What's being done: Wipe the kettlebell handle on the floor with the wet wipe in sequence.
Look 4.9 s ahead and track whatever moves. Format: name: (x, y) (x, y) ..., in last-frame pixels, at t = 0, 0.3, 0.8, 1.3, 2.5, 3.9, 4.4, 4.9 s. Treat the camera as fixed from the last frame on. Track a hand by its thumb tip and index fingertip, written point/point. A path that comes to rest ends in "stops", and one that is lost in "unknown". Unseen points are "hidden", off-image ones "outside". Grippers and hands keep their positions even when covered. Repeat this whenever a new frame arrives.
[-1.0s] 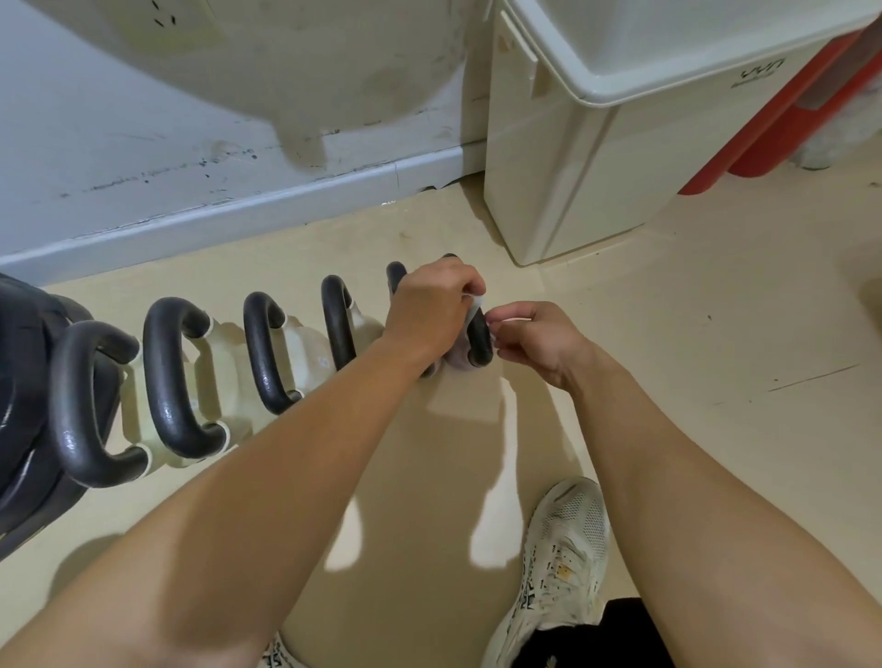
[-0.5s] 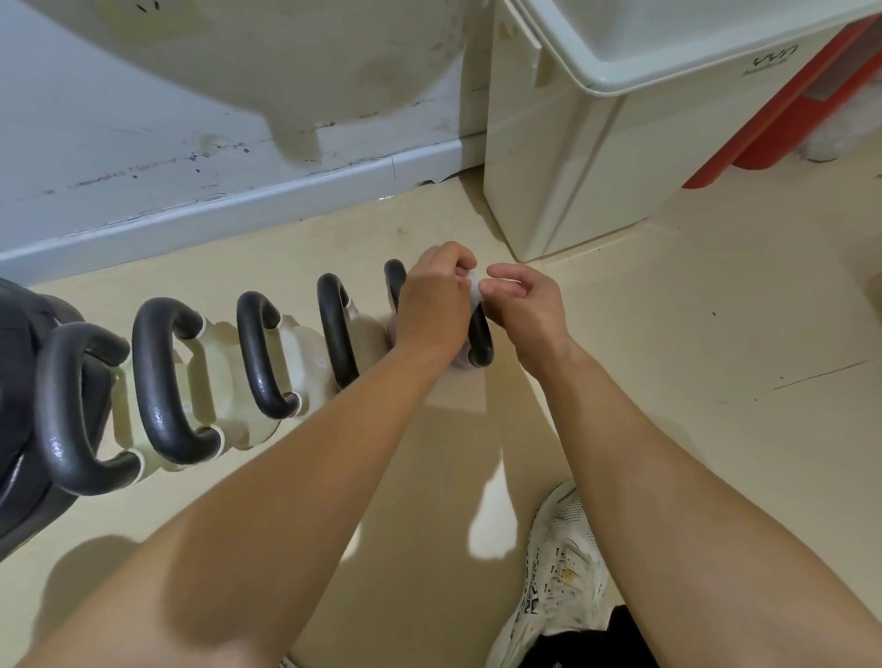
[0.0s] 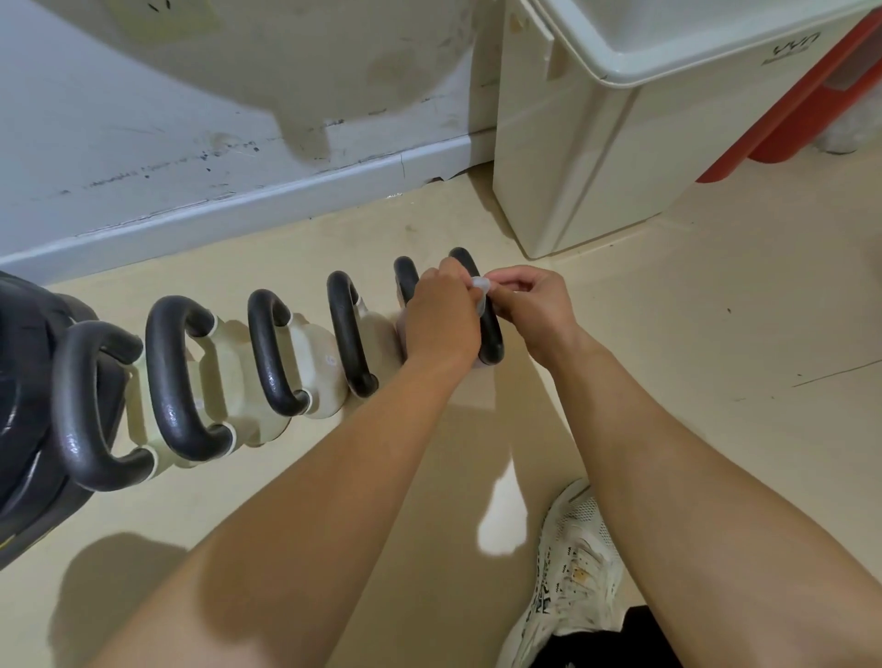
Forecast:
white wet wipe: (480, 285) (477, 270) (495, 340) (489, 346) (486, 297) (475, 278) (482, 324) (488, 368)
left hand: (477, 278)/(467, 287) (474, 259)/(469, 276) (497, 345)/(496, 344) (491, 351)/(481, 346) (474, 285)/(487, 288) (472, 274)/(476, 275) (480, 357)/(480, 346) (479, 378)/(478, 367)
right hand: (481, 287)/(483, 287) (475, 272)/(472, 271) (507, 340)/(499, 339) (510, 353)/(504, 341) (490, 301)/(481, 289) (480, 279)/(481, 267) (499, 380)/(508, 365) (505, 383)/(504, 360)

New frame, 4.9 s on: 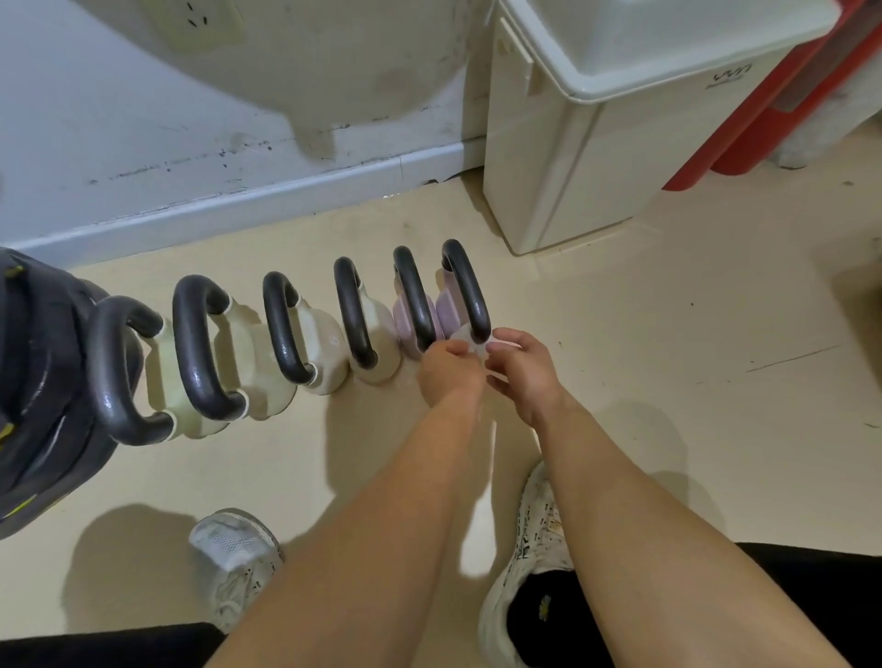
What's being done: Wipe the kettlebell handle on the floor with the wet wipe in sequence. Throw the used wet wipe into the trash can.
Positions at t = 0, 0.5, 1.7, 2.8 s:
white wet wipe: (475, 346) (468, 344) (503, 287) (697, 10)
white trash can swing lid: (682, 22) (682, 22) (682, 22) outside
left hand: (468, 354)/(467, 344) (482, 365)/(482, 354) (471, 281)/(469, 262) outside
right hand: (490, 359)/(490, 339) (487, 364)/(491, 353) (577, 255)/(553, 256) outside

